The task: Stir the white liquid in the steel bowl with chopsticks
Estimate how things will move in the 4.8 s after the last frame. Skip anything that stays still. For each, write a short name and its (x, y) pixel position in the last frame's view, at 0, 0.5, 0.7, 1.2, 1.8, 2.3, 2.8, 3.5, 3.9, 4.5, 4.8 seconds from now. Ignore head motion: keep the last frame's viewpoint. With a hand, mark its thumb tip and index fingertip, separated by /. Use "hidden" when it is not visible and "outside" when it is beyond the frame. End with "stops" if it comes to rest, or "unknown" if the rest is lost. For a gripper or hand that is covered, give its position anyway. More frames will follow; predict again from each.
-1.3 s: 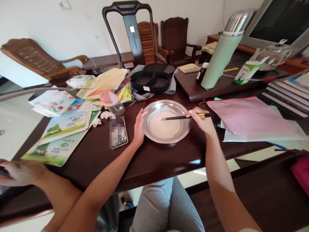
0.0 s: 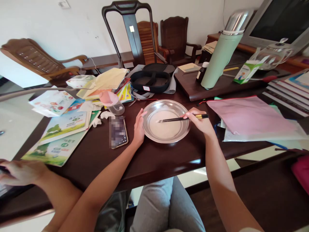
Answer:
pair of black chopsticks with gold bands: (185, 119) (187, 117) (196, 120) (192, 121) (185, 119) (184, 119) (187, 117) (191, 120) (195, 119) (184, 121) (196, 118)
right hand: (186, 113)/(184, 120) (189, 111)/(187, 118) (197, 108)/(195, 120) (192, 110)/(191, 121) (185, 114)/(184, 121) (186, 113)/(183, 119) (188, 112)/(186, 118) (192, 110)/(189, 120) (197, 106)/(193, 119) (185, 114)/(184, 122) (198, 106)/(194, 119)

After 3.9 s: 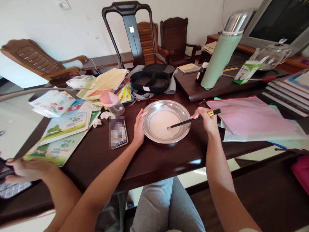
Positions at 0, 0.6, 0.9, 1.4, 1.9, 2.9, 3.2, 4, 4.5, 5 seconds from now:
pair of black chopsticks with gold bands: (195, 119) (184, 121) (196, 118) (194, 120) (192, 121) (186, 122) (196, 117) (186, 118) (189, 116) (191, 116)
right hand: (197, 106)/(193, 119) (185, 115)/(184, 122) (198, 107)/(194, 119) (196, 108)/(193, 120) (194, 109)/(192, 121) (187, 114)/(185, 122) (198, 106)/(194, 118) (187, 112)/(185, 119) (190, 109)/(188, 117) (192, 108)/(190, 118)

